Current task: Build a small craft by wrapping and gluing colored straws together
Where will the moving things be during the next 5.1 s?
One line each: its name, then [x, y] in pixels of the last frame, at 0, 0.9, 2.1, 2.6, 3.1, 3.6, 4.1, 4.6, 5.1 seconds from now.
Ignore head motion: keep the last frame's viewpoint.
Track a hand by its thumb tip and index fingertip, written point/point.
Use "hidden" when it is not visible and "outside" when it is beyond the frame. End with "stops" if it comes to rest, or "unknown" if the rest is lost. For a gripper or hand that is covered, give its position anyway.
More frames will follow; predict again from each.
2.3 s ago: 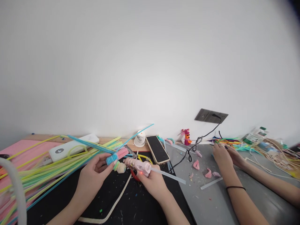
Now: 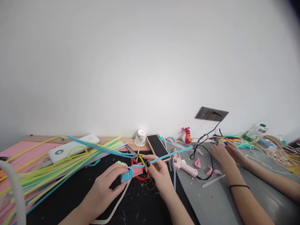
pink bundle wrapped with blue pipe cleaner: [131, 173] [127, 166] [127, 164] [127, 163] [127, 164] [129, 167] [131, 174] [132, 177] [133, 186]
left hand: [125, 178]/[129, 173] [125, 172]/[124, 168] [126, 165]/[122, 164] [125, 165]/[122, 165] [124, 165]/[122, 164] [125, 166]/[125, 164] [127, 172]/[128, 168] [127, 174]/[128, 170] [130, 187]/[130, 180]
right hand: [146, 162]/[143, 159] [136, 177]/[132, 182] [136, 178]/[130, 179] [136, 177]/[134, 182] [136, 176]/[134, 183] [137, 174]/[136, 179] [136, 174]/[141, 179] [137, 178]/[141, 180] [134, 176]/[137, 177]

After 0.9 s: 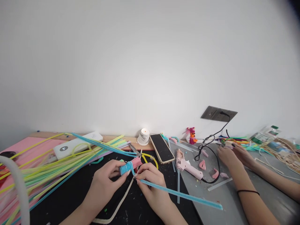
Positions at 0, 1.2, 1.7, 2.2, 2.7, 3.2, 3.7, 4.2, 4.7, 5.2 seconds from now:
pink bundle wrapped with blue pipe cleaner: [130, 166] [130, 163] [130, 163] [130, 164] [132, 167] [134, 174] [135, 177] [136, 187] [137, 191] [136, 184]
left hand: [128, 171]/[127, 168] [129, 165]/[125, 164] [128, 164]/[125, 164] [127, 164]/[125, 163] [128, 166]/[128, 164] [130, 172]/[131, 167] [130, 174]/[131, 170] [133, 188]/[133, 181] [134, 191]/[134, 184] [135, 185]/[134, 181]
right hand: [139, 178]/[135, 182] [139, 178]/[133, 179] [139, 177]/[136, 182] [139, 177]/[137, 184] [140, 174]/[139, 180] [139, 175]/[144, 180] [140, 178]/[145, 181] [138, 176]/[140, 177] [142, 169]/[144, 177] [143, 174]/[138, 179]

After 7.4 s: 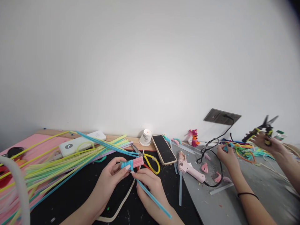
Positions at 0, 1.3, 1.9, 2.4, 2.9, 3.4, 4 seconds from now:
pink bundle wrapped with blue pipe cleaner: [132, 164] [131, 164] [132, 164] [123, 155] [113, 149] [119, 165] [121, 169]
green and cream coiled craft piece: [126, 164] [126, 164] [126, 164] [126, 164] [126, 164] [127, 156] [127, 147]
left hand: [130, 165]/[127, 162] [133, 168]/[126, 166] [133, 167]/[127, 165] [123, 161]/[116, 157] [114, 151]/[107, 149] [117, 169]/[116, 160] [121, 170]/[121, 155]
right hand: [140, 182]/[129, 176] [142, 184]/[130, 177] [142, 182]/[132, 177] [147, 175]/[141, 167] [165, 161]/[162, 156] [132, 166]/[129, 161] [128, 152]/[127, 145]

